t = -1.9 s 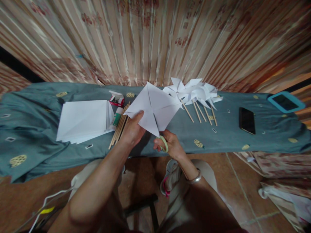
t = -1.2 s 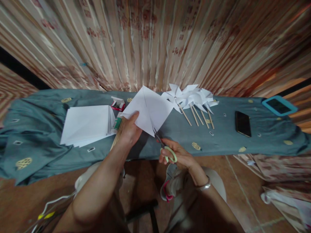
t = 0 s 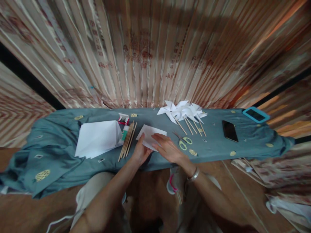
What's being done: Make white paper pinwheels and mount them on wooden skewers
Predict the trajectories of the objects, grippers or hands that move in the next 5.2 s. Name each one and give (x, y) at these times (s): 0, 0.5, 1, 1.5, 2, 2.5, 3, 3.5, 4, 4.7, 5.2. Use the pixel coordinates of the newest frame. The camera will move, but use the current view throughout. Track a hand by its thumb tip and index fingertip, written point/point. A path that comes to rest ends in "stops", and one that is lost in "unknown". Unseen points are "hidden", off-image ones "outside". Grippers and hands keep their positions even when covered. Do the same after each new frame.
green and white glue stick: (124, 135) (123, 133) (125, 130) (151, 135) (157, 131) stops
white glue stick cap: (126, 129) (126, 128) (127, 126) (141, 130) (133, 132) hidden hidden hidden hidden hidden hidden
left hand: (147, 133)/(151, 133) (128, 132)/(127, 124) (129, 132)/(123, 121) (148, 132)/(145, 126) (139, 132)/(138, 128) (152, 146)/(154, 142) stops
right hand: (153, 144)/(150, 137) (151, 147)/(149, 139) (159, 138)/(157, 133) (152, 138)/(150, 135) (163, 129)/(164, 129) unknown

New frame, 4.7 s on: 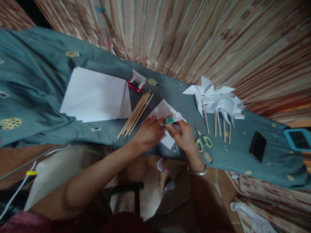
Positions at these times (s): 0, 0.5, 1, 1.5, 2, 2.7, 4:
green and white glue stick: (173, 118) (174, 117) (184, 117) (179, 118) (174, 117) (176, 118) (196, 117)
right hand: (166, 123)/(167, 123) (167, 122)/(168, 121) (175, 121)/(174, 120) (170, 122)/(170, 120) (168, 122)/(169, 120) (169, 123)/(170, 123) (189, 118)/(187, 118)

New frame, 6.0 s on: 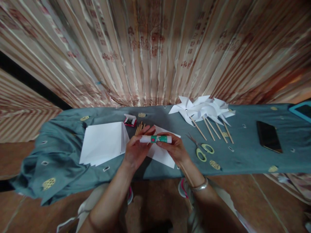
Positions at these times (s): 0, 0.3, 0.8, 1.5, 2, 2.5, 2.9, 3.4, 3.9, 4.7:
white paper square with diagonal cuts: (163, 148) (163, 148) (163, 148) (163, 148) (163, 145) (162, 144) (160, 144) (156, 145) stops
green and white glue stick: (159, 139) (152, 142) (150, 143) (125, 144) (130, 140) (129, 147) stops
white glue stick cap: (145, 139) (142, 139) (142, 134) (125, 133) (133, 137) stops
left hand: (143, 136)/(148, 128) (141, 136)/(145, 126) (146, 134)/(147, 133) (131, 135)/(127, 137) (140, 139)/(133, 136) (162, 162)/(165, 159) (165, 165)/(163, 158) (163, 158)/(163, 160) (159, 154)/(161, 148) (161, 154)/(163, 154)
right hand: (156, 144)/(159, 136) (152, 147)/(153, 140) (154, 140)/(149, 142) (165, 148)/(163, 147) (170, 167)/(168, 155) (171, 162)/(168, 157) (172, 165)/(167, 155) (171, 154)/(167, 151) (168, 156)/(165, 150) (167, 159)/(163, 151)

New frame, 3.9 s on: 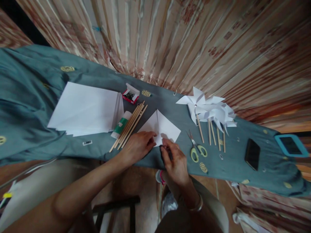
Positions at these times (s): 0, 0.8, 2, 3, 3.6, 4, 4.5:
white paper square with diagonal cuts: (159, 133) (159, 133) (159, 132) (161, 139) (164, 144) stops
left hand: (153, 143)/(157, 137) (155, 143)/(157, 143) (156, 142)/(155, 144) (147, 140)/(156, 132) (158, 160)/(157, 158) (156, 159)/(155, 159) (154, 160)/(153, 162)
right hand: (164, 148)/(162, 141) (161, 150)/(159, 141) (162, 143)/(156, 134) (181, 140)/(178, 135) (175, 149)/(169, 144) (176, 149)/(170, 144) (170, 156)/(169, 153)

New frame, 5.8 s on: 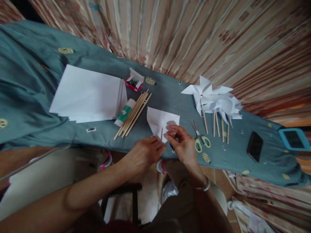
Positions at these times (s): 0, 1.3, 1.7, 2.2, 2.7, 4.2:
left hand: (161, 152)/(163, 151) (159, 150)/(161, 149) (159, 149)/(161, 149) (160, 149)/(160, 150) (160, 150)/(161, 150) (160, 147)/(165, 143)
right hand: (166, 135)/(168, 128) (165, 134)/(159, 131) (165, 134)/(157, 131) (166, 136)/(158, 129) (166, 136)/(158, 130) (176, 124)/(174, 113)

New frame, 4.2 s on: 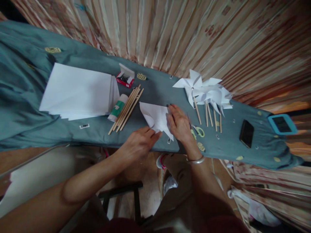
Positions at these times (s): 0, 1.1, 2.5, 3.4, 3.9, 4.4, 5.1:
white paper square with diagonal cuts: (158, 121) (156, 123) (164, 125) stops
left hand: (154, 139)/(159, 135) (140, 127)/(152, 116) (161, 139)/(161, 138) (158, 139)/(164, 134) (160, 140)/(163, 138) (158, 140)/(164, 136) (160, 139)/(163, 135)
right hand: (169, 116)/(166, 106) (170, 122)/(169, 115) (170, 136)/(167, 132) (170, 130)/(167, 130) (168, 132)/(165, 128) (169, 132)/(162, 129) (168, 131)/(161, 128)

